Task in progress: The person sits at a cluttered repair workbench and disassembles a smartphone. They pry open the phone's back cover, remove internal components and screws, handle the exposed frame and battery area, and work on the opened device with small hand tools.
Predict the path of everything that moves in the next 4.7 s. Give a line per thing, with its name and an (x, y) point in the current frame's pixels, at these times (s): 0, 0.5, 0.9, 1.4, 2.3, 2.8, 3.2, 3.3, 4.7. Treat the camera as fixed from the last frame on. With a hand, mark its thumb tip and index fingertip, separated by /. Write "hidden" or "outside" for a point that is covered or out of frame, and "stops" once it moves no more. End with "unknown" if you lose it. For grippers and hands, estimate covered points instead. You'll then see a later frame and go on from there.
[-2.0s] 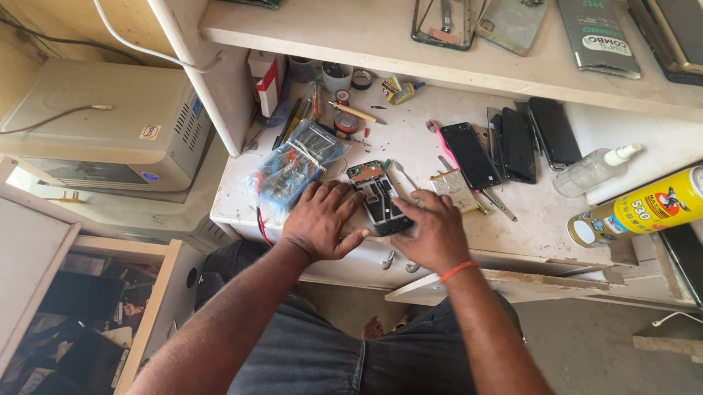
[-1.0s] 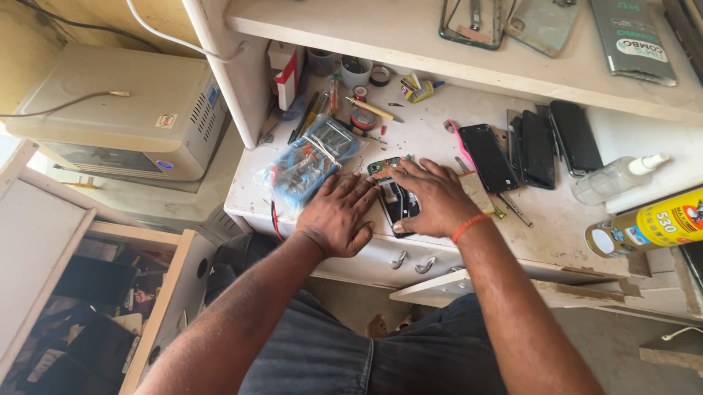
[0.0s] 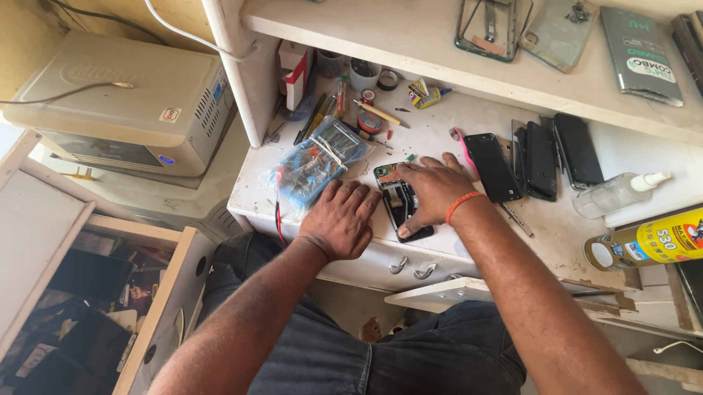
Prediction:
opened black smartphone: (403, 201) (403, 202) (433, 204) (413, 207) (412, 199) (412, 207) (412, 209) (412, 209) (404, 215)
left hand: (368, 227)/(375, 189) (366, 221)/(372, 183) (372, 213)/(364, 171) (399, 198)/(401, 199) (399, 196)/(392, 188) (402, 204)/(403, 196) (404, 208)/(401, 195) (404, 207)/(399, 195) (376, 189)/(382, 174)
right hand: (407, 239)/(398, 171) (391, 263)/(410, 188) (454, 225)/(456, 216) (448, 203)/(438, 204) (436, 202)/(444, 206) (436, 207)/(431, 207) (429, 207)/(431, 209) (429, 207)/(432, 208) (417, 247)/(408, 231)

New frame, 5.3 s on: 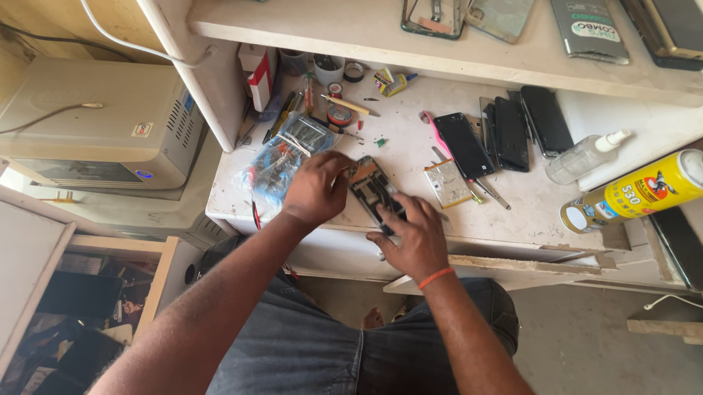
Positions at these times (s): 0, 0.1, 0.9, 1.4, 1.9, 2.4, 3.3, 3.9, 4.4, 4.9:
left hand: (340, 178)/(350, 165) (336, 190)/(349, 180) (363, 221)/(358, 180) (365, 216)/(353, 173) (359, 217)/(352, 186) (360, 217)/(350, 183) (360, 218)/(360, 189) (359, 219)/(360, 187) (354, 226)/(364, 188) (355, 223)/(357, 198)
right hand: (369, 238)/(380, 209) (370, 238)/(383, 202) (435, 194)/(439, 198) (441, 189)/(444, 185) (408, 207)/(393, 197) (416, 175)/(405, 177) (420, 117)/(410, 154) (393, 142)/(390, 176) (403, 183)/(389, 158) (406, 195)/(400, 170)

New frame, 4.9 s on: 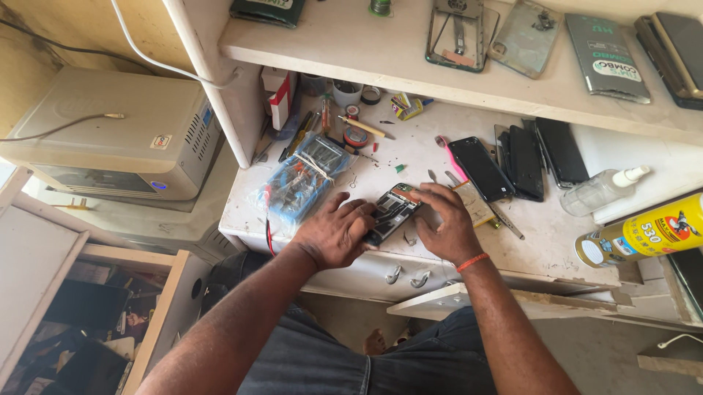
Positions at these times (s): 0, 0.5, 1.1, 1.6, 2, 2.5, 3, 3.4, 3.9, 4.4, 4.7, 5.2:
left hand: (368, 246)/(370, 221) (361, 218)/(355, 206) (373, 186)/(370, 192) (377, 184)/(373, 190) (380, 183)/(372, 193) (380, 183)/(374, 193) (372, 186)/(373, 193) (345, 169)/(362, 178) (352, 163)/(367, 182) (356, 165)/(357, 181) (366, 177)/(361, 199) (357, 178)/(364, 192)
right hand: (420, 219)/(415, 195) (408, 204)/(415, 196) (401, 205)/(411, 203) (403, 203)/(412, 202) (404, 203)/(414, 200) (405, 203)/(414, 201) (407, 201)/(414, 196) (399, 196)/(407, 201) (384, 218)/(405, 200) (420, 181)/(408, 197) (423, 180)/(414, 186) (419, 186)/(416, 206)

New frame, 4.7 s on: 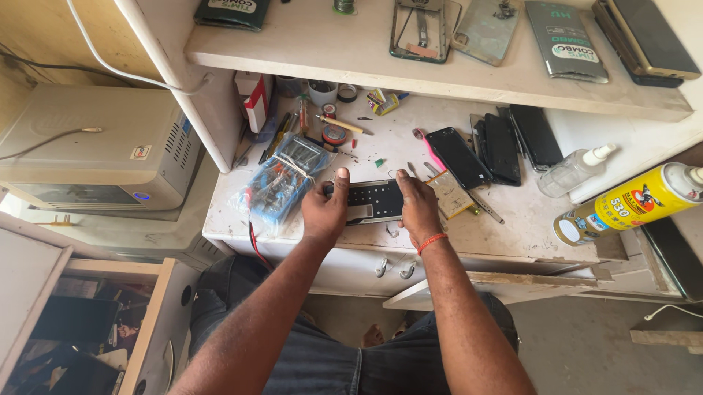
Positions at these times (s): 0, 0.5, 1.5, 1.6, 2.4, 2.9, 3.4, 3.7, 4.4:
left hand: (345, 173)/(343, 195) (337, 175)/(345, 188) (340, 169)/(344, 187) (336, 171)/(341, 186) (322, 200)/(333, 178) (326, 200)/(322, 162) (335, 206)/(335, 167) (339, 204)/(336, 167) (354, 203)/(328, 166)
right hand: (401, 172)/(395, 179) (397, 178)/(397, 199) (396, 180)/(397, 199) (404, 179)/(402, 198) (408, 218)/(402, 190) (409, 209)/(406, 189) (394, 211)/(388, 197) (393, 219)/(384, 197) (409, 201)/(409, 199)

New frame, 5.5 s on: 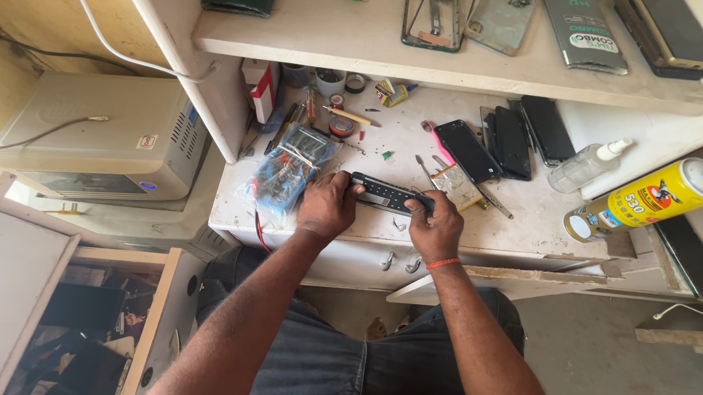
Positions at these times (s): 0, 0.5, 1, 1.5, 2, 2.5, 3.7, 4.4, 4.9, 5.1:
left hand: (360, 185)/(347, 187) (341, 200)/(346, 165) (341, 198)/(338, 160) (352, 196)/(346, 159) (359, 206)/(345, 159) (364, 196)/(351, 179) (364, 192)/(344, 193) (371, 199)/(344, 198) (371, 196)/(347, 196) (365, 192)/(350, 180)
right hand: (407, 197)/(423, 197) (400, 206)/(403, 190) (420, 217)/(415, 188) (409, 209)/(407, 205) (403, 216)/(405, 184) (413, 201)/(413, 188) (386, 196)/(415, 199) (378, 195)/(420, 186) (377, 197)/(422, 190) (387, 196)/(417, 185)

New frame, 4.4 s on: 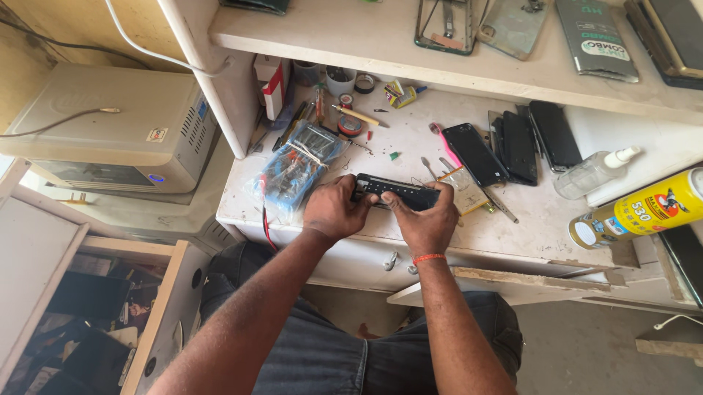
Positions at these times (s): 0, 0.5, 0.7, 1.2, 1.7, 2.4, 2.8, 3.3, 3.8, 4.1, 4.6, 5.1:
opened black smartphone: (397, 193) (398, 194) (393, 189) (385, 207) (390, 207) (392, 207) (393, 206) (396, 205) (392, 199) (391, 200) (390, 210) (404, 188)
thin white wire: hidden hidden hidden hidden hidden hidden hidden (424, 222) (400, 240) (385, 251) (385, 251) hidden
left hand: (377, 199)/(350, 197) (377, 196)/(353, 196) (371, 192)/(357, 179) (354, 184)/(357, 190) (351, 179)/(356, 187) (365, 188)/(361, 186) (375, 193)/(363, 195) (396, 231)/(384, 185) (380, 200)/(372, 177) (374, 206)/(370, 176) (378, 206)/(371, 193) (389, 188)/(385, 184)
right hand: (384, 195)/(426, 188) (384, 197)/(428, 192) (393, 196)/(424, 186) (410, 215)/(409, 194) (441, 227)/(434, 206) (435, 232)/(427, 218) (435, 230)/(428, 218) (443, 228)/(438, 220) (439, 214)/(436, 211) (428, 218)/(431, 210) (431, 217)/(433, 210) (445, 170)/(430, 176)

